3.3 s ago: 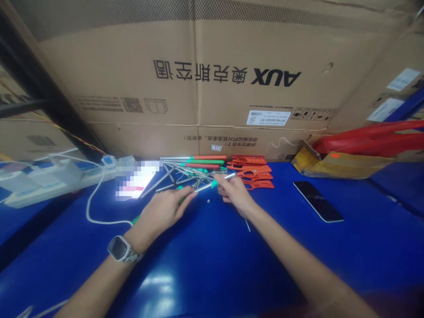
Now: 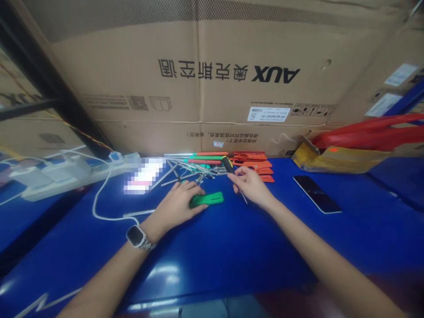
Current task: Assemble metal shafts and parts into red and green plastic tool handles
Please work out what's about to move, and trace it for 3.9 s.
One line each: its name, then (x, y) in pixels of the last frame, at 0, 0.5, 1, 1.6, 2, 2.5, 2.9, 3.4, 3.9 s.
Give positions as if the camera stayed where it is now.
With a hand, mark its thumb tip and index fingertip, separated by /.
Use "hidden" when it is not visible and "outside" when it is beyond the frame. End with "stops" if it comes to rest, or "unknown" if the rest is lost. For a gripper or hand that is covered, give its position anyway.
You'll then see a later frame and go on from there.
black and yellow screwdriver: (233, 174) (222, 168) (224, 168) (224, 169) (229, 167) (234, 166) (225, 169) (225, 171) (219, 170)
left hand: (206, 205)/(205, 198) (206, 200)/(203, 195) (204, 191)/(203, 186) (203, 188)/(204, 188) (209, 188)/(208, 187) (220, 202)/(219, 194) (218, 202)/(218, 194) (218, 201)/(217, 193) (218, 196)/(216, 189)
right hand: (227, 175)/(235, 178) (218, 170)/(219, 171) (223, 167)/(226, 168) (221, 169)/(225, 170) (223, 167)/(226, 169) (225, 170)/(228, 167) (217, 175)/(220, 171) (214, 177)/(218, 170) (211, 176)/(214, 169)

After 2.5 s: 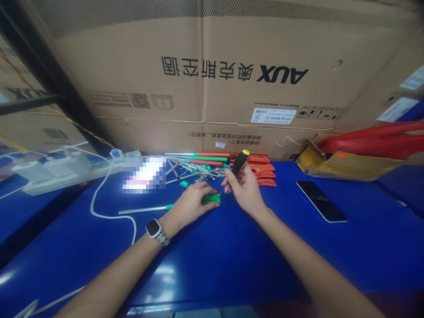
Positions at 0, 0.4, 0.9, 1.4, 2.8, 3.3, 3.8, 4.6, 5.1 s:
black and yellow screwdriver: (235, 170) (228, 172) (226, 172) (221, 171) (219, 172) (216, 173) (227, 172) (218, 169) (221, 167)
left hand: (220, 204)/(219, 196) (218, 204)/(218, 196) (218, 204)/(217, 195) (218, 198)/(217, 191) (221, 187)/(223, 192) (221, 187)/(219, 191) (217, 205)/(216, 195) stops
right hand: (226, 172)/(230, 169) (218, 177)/(221, 173) (214, 179)/(219, 172) (212, 178)/(215, 170) (215, 181)/(211, 176) (211, 180)/(216, 176) (211, 177)/(219, 177) (212, 177)/(215, 175) (214, 176)/(216, 175)

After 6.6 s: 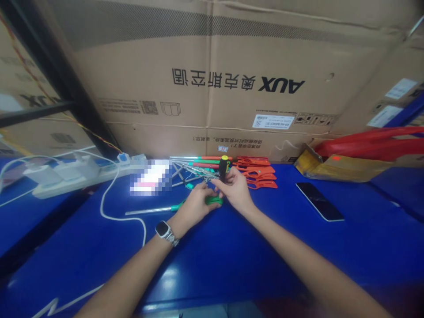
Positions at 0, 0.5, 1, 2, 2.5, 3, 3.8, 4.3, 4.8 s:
green handle with metal shaft: (198, 203) (200, 203) (198, 205) (210, 155) (209, 158) stops
black and yellow screwdriver: (223, 172) (232, 175) (241, 196) (240, 204) stops
left hand: (220, 205)/(220, 199) (220, 206)/(219, 199) (199, 210)/(202, 199) (201, 155)/(209, 152) (197, 156)/(207, 154) (194, 173)/(195, 173) (184, 172)/(186, 174) (212, 175)/(213, 175) (252, 179)/(251, 177)
right hand: (211, 180)/(224, 179) (216, 177)/(222, 177) (232, 190)/(244, 200) (228, 157)/(218, 149) (233, 164)/(222, 152) (217, 179)/(217, 176) (212, 169)/(212, 169) (245, 176)/(239, 175) (265, 189)/(260, 184)

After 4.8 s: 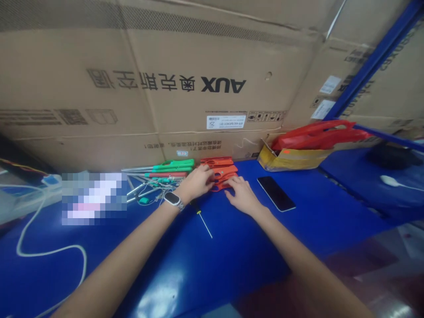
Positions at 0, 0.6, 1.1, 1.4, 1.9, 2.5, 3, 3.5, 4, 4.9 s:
red plastic handle half: hidden (218, 176) (213, 177) (209, 174) (171, 206) (153, 231) stops
red plastic handle half: hidden (222, 171) (217, 172) (218, 171) (178, 185) (167, 181) (159, 186) (166, 187) (167, 164) (163, 178)
left hand: (212, 183)/(213, 180) (210, 181)/(211, 181) (202, 181)/(203, 184) (200, 177)/(201, 180) (151, 223)/(155, 224) (144, 233)/(146, 217) (152, 222)/(156, 213) (137, 190)/(142, 187) (131, 187)/(138, 183) (130, 179)/(138, 175)
right hand: (226, 191)/(222, 186) (228, 187)/(223, 183) (221, 180)/(215, 172) (220, 171)/(216, 168) (189, 183)/(185, 184) (178, 179)/(174, 179) (171, 198)/(166, 194) (177, 191)/(175, 182) (175, 166)/(170, 166) (159, 187)/(153, 184)

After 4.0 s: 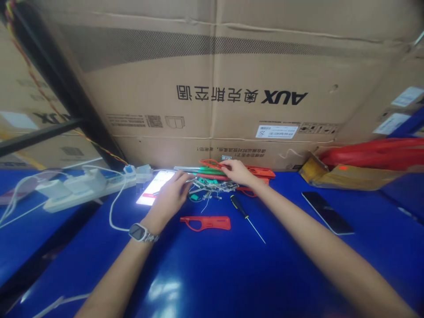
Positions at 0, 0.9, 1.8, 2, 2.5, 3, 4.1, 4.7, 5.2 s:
red plastic handle half: (215, 165) (212, 178) (209, 183) stops
small metal part with white wires: hidden (197, 174) (219, 209) (217, 215) (219, 219) (217, 221) (212, 215) (209, 216) (216, 214)
silver metal shaft: hidden hidden (160, 217) (157, 222) (147, 239) stops
left hand: (193, 182)/(197, 179) (195, 175)/(199, 172) (192, 212)/(191, 212) (193, 218)/(192, 220) (205, 221)/(205, 219) (198, 217)/(200, 219) (190, 220)/(195, 217) (202, 227)/(203, 217) (206, 225)/(209, 213)
right hand: (223, 168)/(216, 167) (208, 185)/(202, 182) (223, 211)/(222, 209) (220, 220)/(219, 218) (219, 224)/(221, 220) (221, 224)/(218, 222) (219, 217)/(211, 215) (220, 218)/(209, 217) (227, 215)/(219, 209)

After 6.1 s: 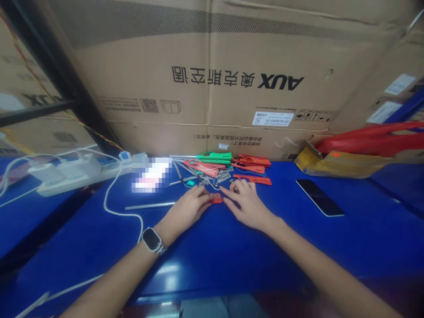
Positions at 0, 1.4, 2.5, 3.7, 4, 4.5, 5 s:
silver metal shaft: (150, 206) (163, 200) (156, 201) (146, 201) stops
left hand: (212, 203)/(217, 202) (179, 203)/(188, 199) (195, 203)/(196, 197) (194, 179)/(198, 180) (191, 181)/(201, 176) (200, 174)/(207, 174) (202, 171)/(209, 164)
right hand: (225, 200)/(218, 191) (211, 203)/(207, 196) (219, 194)/(220, 195) (224, 182)/(229, 191) (221, 188)/(221, 186) (221, 184)/(222, 184) (224, 179)/(224, 178)

